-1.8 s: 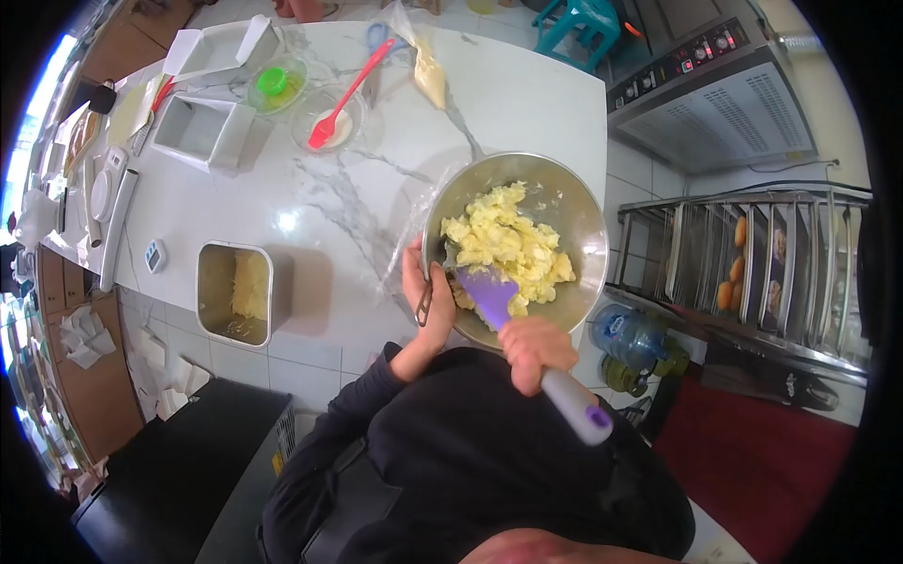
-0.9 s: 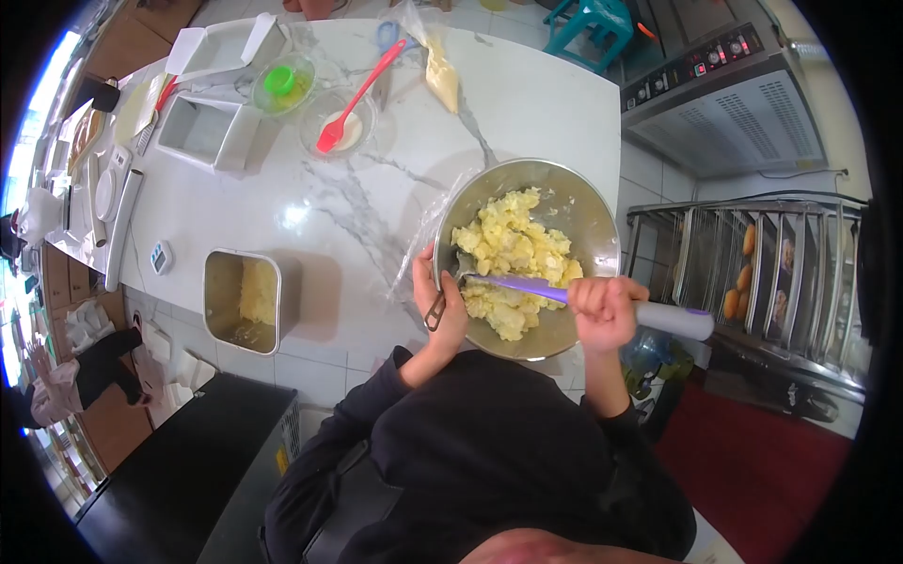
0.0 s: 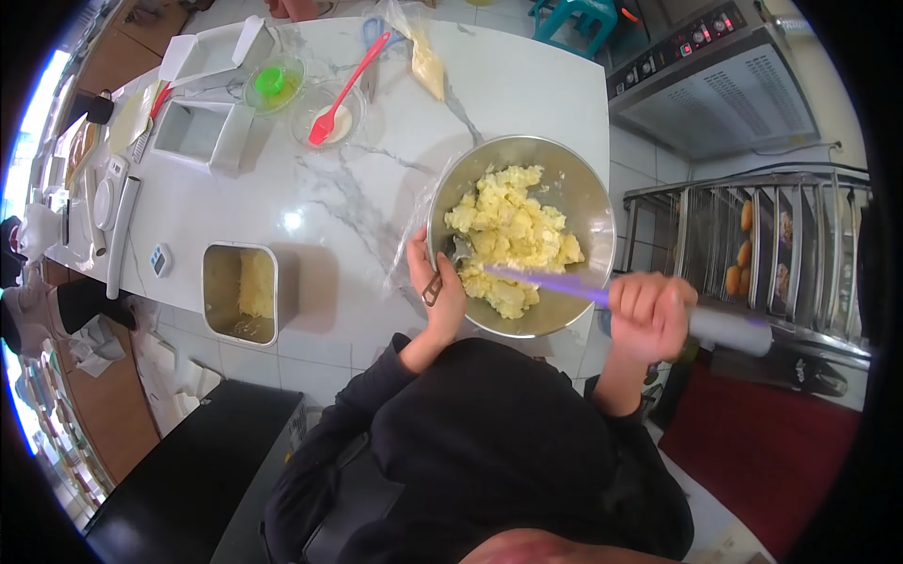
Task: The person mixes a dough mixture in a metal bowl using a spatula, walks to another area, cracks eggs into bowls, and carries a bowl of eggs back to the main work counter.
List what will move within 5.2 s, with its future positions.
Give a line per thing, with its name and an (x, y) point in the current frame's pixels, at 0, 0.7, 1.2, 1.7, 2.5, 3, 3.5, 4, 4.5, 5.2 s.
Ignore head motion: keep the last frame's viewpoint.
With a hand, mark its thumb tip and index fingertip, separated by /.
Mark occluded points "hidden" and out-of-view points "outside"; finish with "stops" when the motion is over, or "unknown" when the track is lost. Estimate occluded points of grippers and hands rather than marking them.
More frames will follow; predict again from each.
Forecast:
large steel mixing bowl: (521, 235) (528, 247) (542, 251) (544, 250) (545, 251) (545, 226) (544, 240) (544, 218) (544, 227) (550, 250)
purple spatula with grey handle: (628, 302) (659, 331) (626, 289) (625, 304) (629, 272) (537, 324) (684, 279) (584, 296) (658, 268) (683, 261)
small metal spoon: (443, 272) (453, 286) (466, 288) (470, 279) (466, 281) (475, 254) (468, 272) (471, 243) (470, 253) (478, 293)
left hand: (438, 258)/(430, 228) (438, 259)/(433, 233) (443, 249)/(440, 221) (441, 252)/(439, 226) (443, 257)/(442, 228) (448, 257)/(443, 227) (449, 262)/(444, 231) (449, 258)/(448, 231) (449, 259)/(448, 232) (448, 269)/(444, 242)
right hand: (658, 284)/(648, 316) (691, 320)/(678, 347) (665, 264)/(657, 290) (654, 295)/(646, 321) (652, 254)/(640, 281) (517, 310)/(532, 330) (725, 286)/(709, 308) (569, 281)/(581, 305) (704, 270)/(696, 294) (727, 255)/(710, 279)

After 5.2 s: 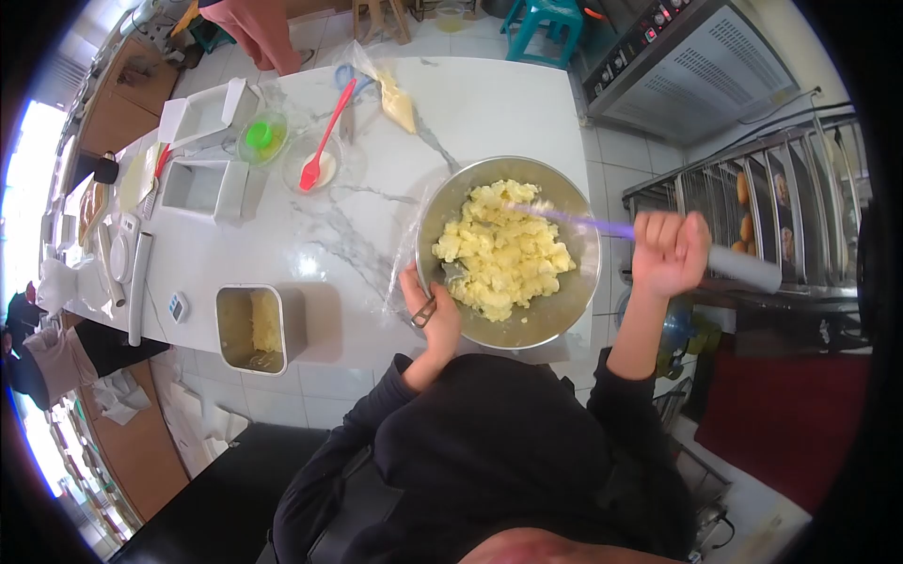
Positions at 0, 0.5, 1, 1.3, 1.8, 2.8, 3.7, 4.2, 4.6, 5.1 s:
large steel mixing bowl: (508, 252) (509, 259) (516, 266) (520, 279) (517, 266) (511, 249) (501, 243) (507, 241) (503, 238) (495, 223)
purple spatula with grey handle: (646, 238) (574, 288) (578, 255) (615, 278) (616, 238) (559, 208) (580, 219) (597, 263) (624, 288) (597, 161)
small metal spoon: (435, 298) (434, 296) (444, 299) (539, 334) stops
left hand: (434, 287)/(427, 263) (435, 284)/(425, 262) (446, 291)/(433, 271) (426, 307)/(424, 283) (438, 234)/(438, 217) (439, 252)/(432, 234) (437, 265)/(427, 246) (437, 227)/(434, 210) (440, 245)/(426, 218) (436, 218)/(434, 195)
right hand: (691, 221)/(680, 251) (578, 287)/(582, 304) (586, 232)/(582, 258) (648, 263)/(630, 289) (650, 214)/(638, 241) (536, 182)/(545, 213) (587, 186)/(591, 220) (615, 250)/(611, 277) (680, 283)/(659, 307) (611, 123)/(616, 156)

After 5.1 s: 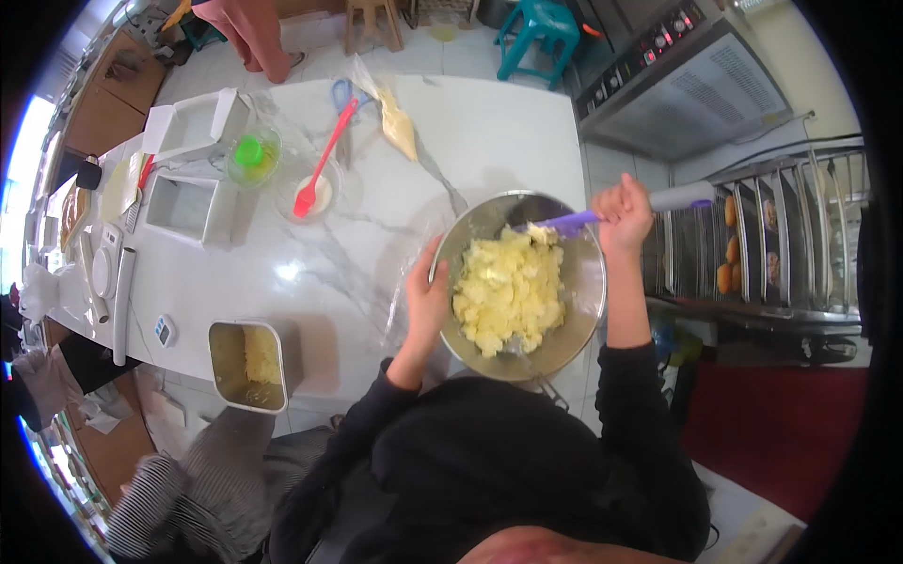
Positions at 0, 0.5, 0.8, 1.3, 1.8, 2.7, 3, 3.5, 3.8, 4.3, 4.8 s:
large steel mixing bowl: (518, 285) (511, 268) (511, 260) (511, 269) (517, 301) (518, 305) (516, 301) (511, 321) (514, 318) (526, 313) (512, 302)
purple spatula with grey handle: (611, 211) (621, 212) (605, 199) (568, 240) (628, 281) (640, 272) (586, 342) (613, 261) (620, 306) (596, 247) (574, 298)
left hand: (444, 261)/(442, 235) (444, 263)/(440, 239) (444, 262)/(441, 238) (444, 267)/(441, 243) (443, 277)/(437, 252) (441, 283)/(432, 258) (438, 281)/(431, 258) (436, 286)/(426, 261) (438, 288)/(427, 266) (438, 291)/(429, 269) (436, 297)/(424, 275)
right hand: (629, 175)/(630, 208) (637, 171)/(638, 206) (609, 159)/(621, 196) (546, 220)/(554, 249) (666, 256)/(656, 288) (685, 247)/(678, 278) (596, 336)/(595, 348) (643, 217)/(641, 250) (644, 280)/(635, 306) (619, 209)/(620, 238) (593, 289)/(596, 305)

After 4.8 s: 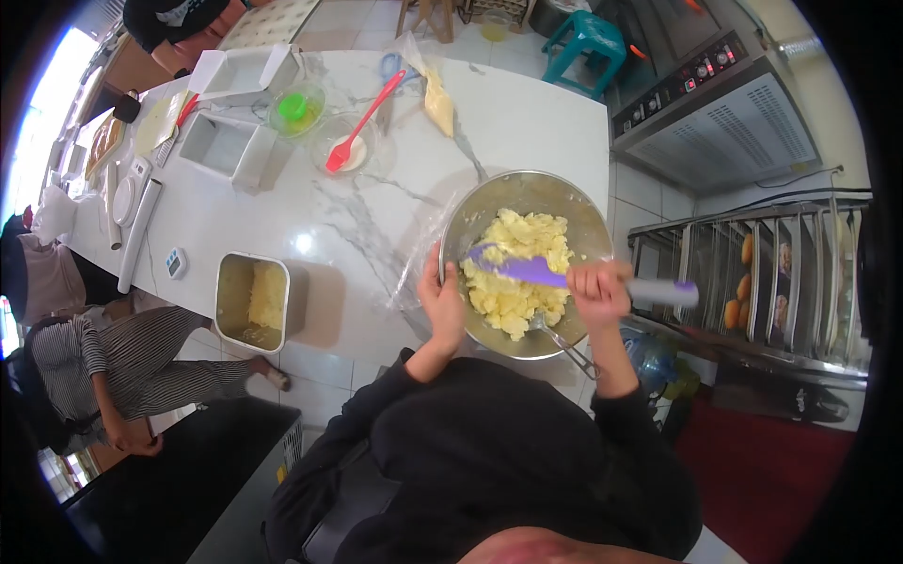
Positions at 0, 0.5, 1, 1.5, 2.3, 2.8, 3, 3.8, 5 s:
large steel mixing bowl: (526, 265) (526, 266) (531, 263) (517, 254) (515, 251) (515, 257) (517, 257) (523, 263) (526, 264)
purple spatula with grey handle: (586, 281) (575, 251) (636, 217) (589, 297) (570, 229) (640, 268) (616, 197) (661, 314) (640, 243)
left hand: (451, 262)/(443, 240) (455, 273)/(447, 254) (465, 234)/(463, 211) (447, 241)/(439, 217) (450, 246)/(446, 224) (449, 250)/(440, 227) (449, 229)/(445, 208) (449, 253)/(437, 233) (459, 239)/(451, 214)
right hand: (605, 273)/(605, 292) (601, 220)/(601, 246) (685, 195)/(663, 219) (624, 285)/(626, 305) (577, 216)/(589, 240) (699, 253)/(677, 282) (635, 164)/(628, 189) (724, 319)/(698, 341) (672, 217)/(660, 243)

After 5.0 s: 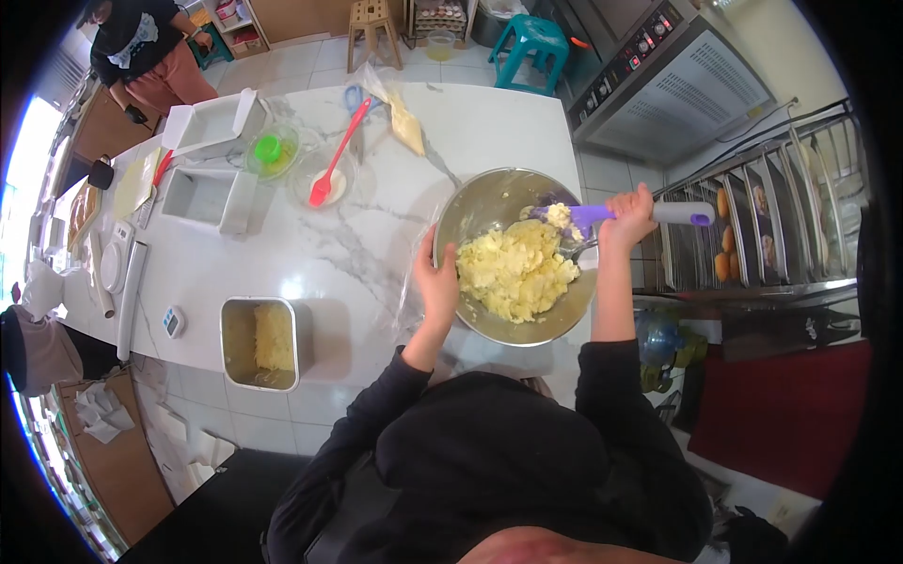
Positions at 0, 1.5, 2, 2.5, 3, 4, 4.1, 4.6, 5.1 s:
large steel mixing bowl: (518, 257) (515, 256) (525, 257) (526, 257) (523, 257) (546, 273) (552, 272) (541, 268) (549, 270)
purple spatula with grey handle: (618, 213) (570, 246) (601, 194) (572, 241) (578, 321) (665, 356) (678, 347) (658, 311) (652, 308)
small metal spoon: (583, 248) hidden (446, 257) (448, 281) (514, 271) (652, 247) (650, 245) (598, 246) (597, 246)
left hand: (451, 246)/(438, 224) (443, 256)/(433, 240) (452, 257)/(441, 238) (453, 255)/(444, 236) (453, 258)/(432, 234) (612, 212)/(614, 219) (583, 197)/(588, 205) (539, 200)/(547, 203) (524, 192)/(530, 178)
right hand: (642, 182)/(637, 208) (589, 220)/(586, 249) (639, 161)/(634, 191) (582, 212)/(592, 236) (595, 304)/(592, 321) (691, 365)/(656, 364) (703, 358)/(671, 357) (686, 307)/(655, 313) (679, 291)/(655, 311)

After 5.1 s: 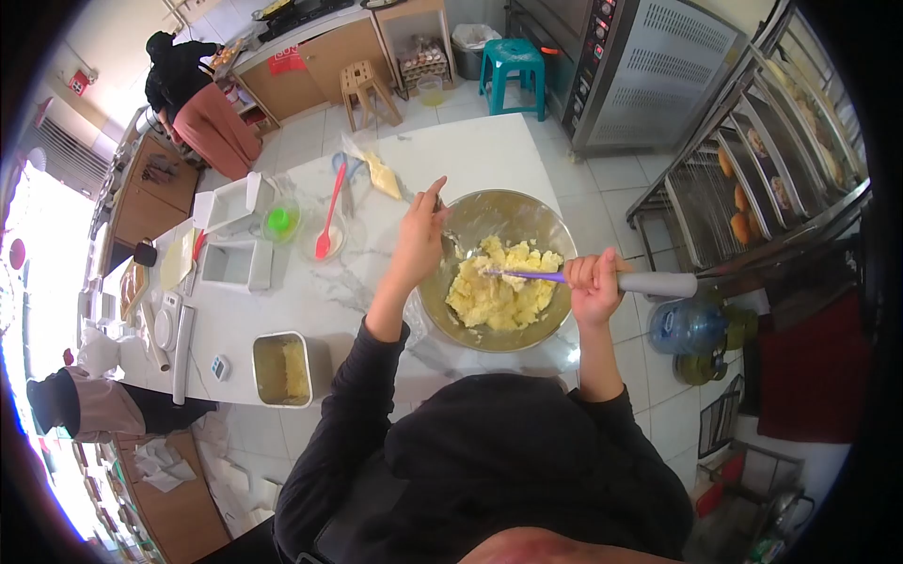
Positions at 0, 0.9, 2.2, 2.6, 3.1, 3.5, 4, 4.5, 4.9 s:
purple spatula with grey handle: (590, 279) (594, 283) (586, 283) (590, 278) (598, 278) (590, 277) (611, 270) (601, 285) (587, 260)
small metal spoon: (447, 228) (437, 228) (463, 279) (465, 282) (462, 281) (463, 286) (501, 301) (499, 306) (494, 308)
left hand: (444, 207)/(448, 194) (419, 207)/(424, 208) (441, 286)/(440, 279) (444, 287)/(442, 282) (442, 285)/(441, 280) (451, 291)/(450, 289) (499, 332)/(507, 330) (497, 351)/(511, 344) (490, 353)/(505, 345)
right hand: (613, 253)/(599, 281) (612, 290)/(600, 304) (612, 261)/(590, 277) (620, 254)/(600, 271) (636, 256)/(616, 272) (641, 259)/(619, 273) (662, 252)/(636, 272) (635, 265)/(614, 290) (615, 232)/(598, 263)

